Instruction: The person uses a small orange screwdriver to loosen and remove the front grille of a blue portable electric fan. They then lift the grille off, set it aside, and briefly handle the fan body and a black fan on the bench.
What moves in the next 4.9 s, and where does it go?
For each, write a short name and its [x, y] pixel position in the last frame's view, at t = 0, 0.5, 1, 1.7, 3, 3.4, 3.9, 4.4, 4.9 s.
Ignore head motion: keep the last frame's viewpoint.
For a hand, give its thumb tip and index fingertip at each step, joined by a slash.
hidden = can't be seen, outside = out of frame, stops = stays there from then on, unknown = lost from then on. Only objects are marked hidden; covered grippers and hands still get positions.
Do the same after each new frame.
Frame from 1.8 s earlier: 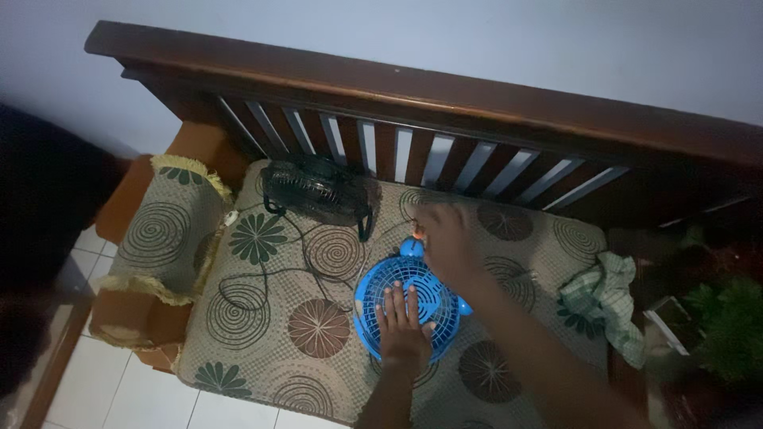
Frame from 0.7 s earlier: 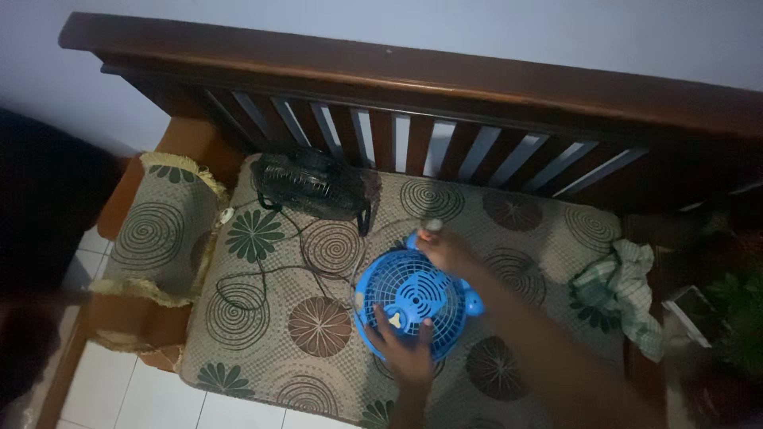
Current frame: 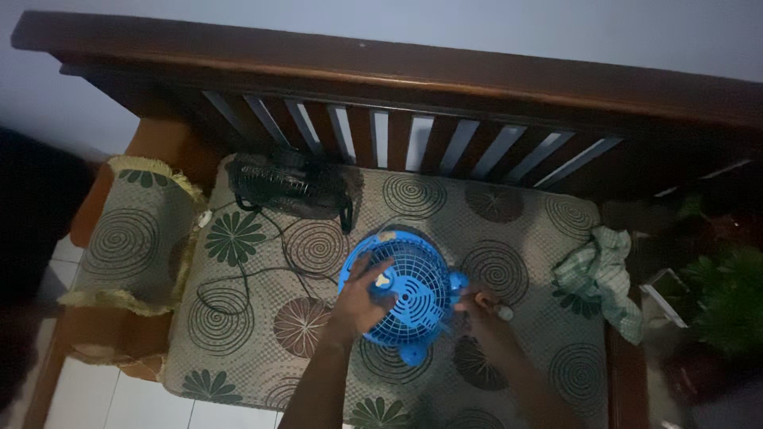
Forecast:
small orange screwdriver: [490, 305] [502, 269] [457, 216] [452, 222] [438, 226] [434, 234] [439, 226] [426, 227] [427, 227]
left hand: [395, 300]/[390, 259] [431, 303]/[397, 270] stops
right hand: [467, 300]/[460, 300] [474, 277]/[503, 260] [441, 217]/[452, 209] [435, 223]/[446, 214] [427, 231]/[437, 209] [424, 237]/[430, 223] [431, 227]/[439, 203] [419, 237]/[421, 213] [431, 236]/[424, 204]

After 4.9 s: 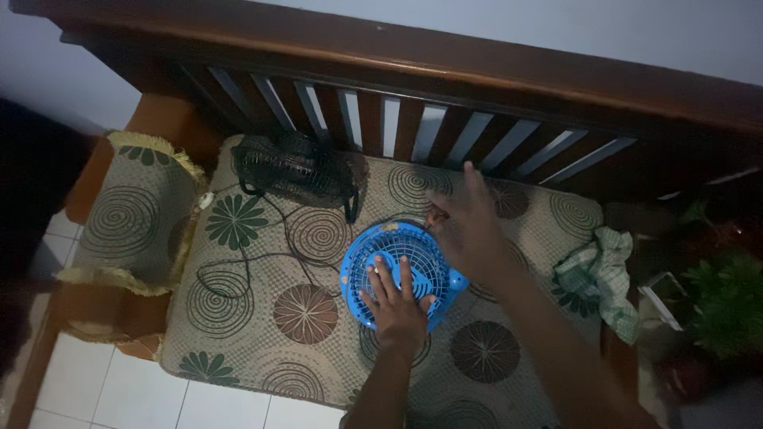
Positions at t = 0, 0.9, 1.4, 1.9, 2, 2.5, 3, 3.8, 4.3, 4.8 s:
right hand: [440, 226]/[435, 193] [445, 219]/[449, 187] [434, 221]/[430, 213] [434, 223]/[441, 196] [436, 218]/[439, 194] [434, 227]/[433, 199] [433, 225]/[430, 200] [434, 220]/[434, 208] [437, 241]/[427, 227] [442, 223]/[433, 194]

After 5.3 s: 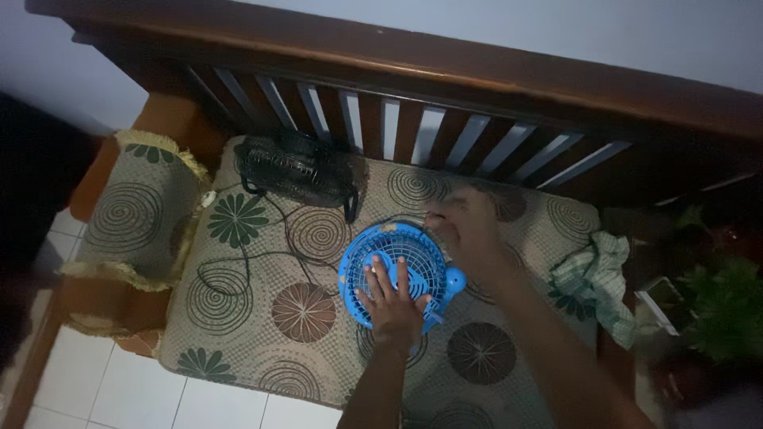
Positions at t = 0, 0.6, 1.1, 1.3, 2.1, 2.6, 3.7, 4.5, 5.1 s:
small orange screwdriver: [434, 218] [429, 221] [438, 213] [430, 219] [390, 209] [386, 211] [384, 217] [372, 224] [372, 225]
left hand: [428, 294]/[398, 258] [428, 296]/[398, 260] [427, 296]/[397, 260] [425, 298]/[397, 261] [426, 300]/[399, 262] [428, 300]/[399, 264] [426, 298]/[398, 262] [426, 295]/[397, 260] [422, 293]/[373, 262]
right hand: [431, 222]/[428, 207] [437, 227]/[425, 208] [440, 223]/[429, 203] [430, 221]/[424, 188] [397, 209]/[395, 186] [397, 211]/[390, 188] [395, 222]/[384, 197] [371, 231]/[361, 205] [378, 231]/[357, 203]

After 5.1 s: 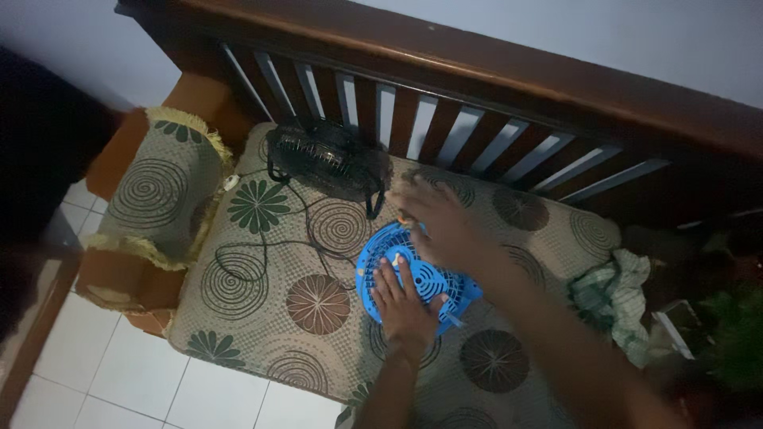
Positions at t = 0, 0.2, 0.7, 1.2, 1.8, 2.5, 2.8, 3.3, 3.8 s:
right hand: [411, 226]/[394, 197] [404, 218]/[400, 191] [418, 218]/[409, 183] [425, 214]/[409, 183] [420, 219]/[398, 186] [421, 218]/[395, 187] [400, 220]/[401, 194] [415, 212]/[397, 185] [426, 227]/[400, 191]

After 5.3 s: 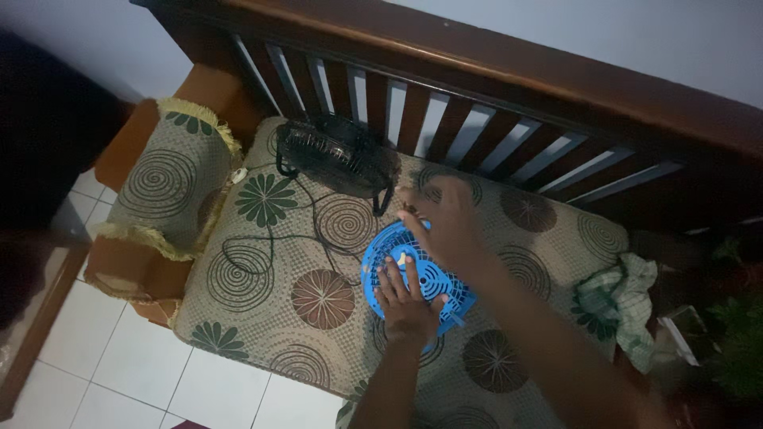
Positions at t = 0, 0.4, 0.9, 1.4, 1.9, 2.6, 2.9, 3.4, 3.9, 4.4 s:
blue portable fan: [418, 274] [419, 275] [419, 275] [418, 276] [418, 276] [420, 280] [419, 278] [427, 282] [423, 281] [425, 289]
small orange screwdriver: [409, 210] [411, 210] [411, 208] [416, 209] [412, 209] [431, 203] [488, 188] [461, 204] [440, 217] [421, 228]
left hand: [445, 293]/[406, 258] [446, 295]/[406, 259] [446, 296]/[407, 259] [446, 297]/[406, 261] [446, 296]/[406, 260] [446, 302]/[405, 265] [393, 298]/[358, 290] [391, 260]/[375, 243] [430, 264]/[394, 243] [431, 307]/[399, 321]
right hand: [405, 215]/[403, 193] [427, 215]/[406, 183] [423, 206]/[402, 182] [417, 209]/[414, 187] [400, 218]/[407, 197] [438, 201]/[441, 176] [472, 192]/[482, 158] [443, 338]/[468, 278] [483, 307]/[490, 301] [428, 235]/[424, 225]

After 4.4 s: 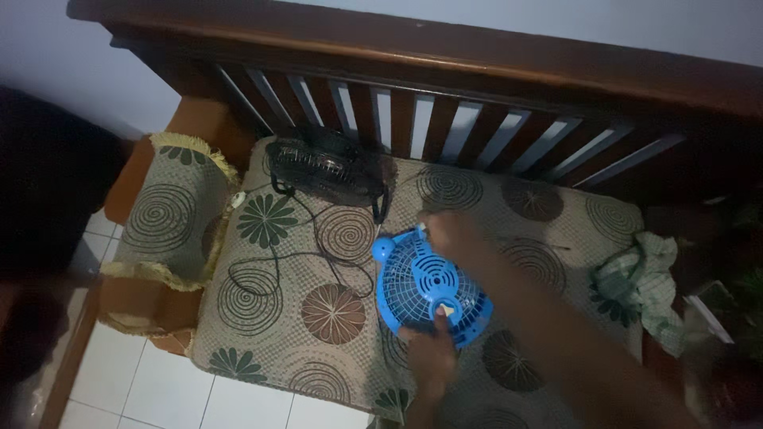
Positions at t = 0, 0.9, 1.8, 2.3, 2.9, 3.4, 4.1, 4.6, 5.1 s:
small orange screwdriver: [422, 229] [547, 252] [537, 268] [515, 265] [528, 266] [522, 269] [513, 269] stops
left hand: [440, 307]/[410, 324] [467, 295]/[449, 256] [467, 296]/[447, 256] stops
right hand: [430, 236]/[425, 225] [536, 258]/[548, 238] [522, 270]/[544, 244] [512, 265]/[520, 235] [516, 271]/[525, 252] [519, 274]/[530, 246] [511, 273]/[506, 254] [513, 272]/[518, 251] [510, 272]/[514, 258]

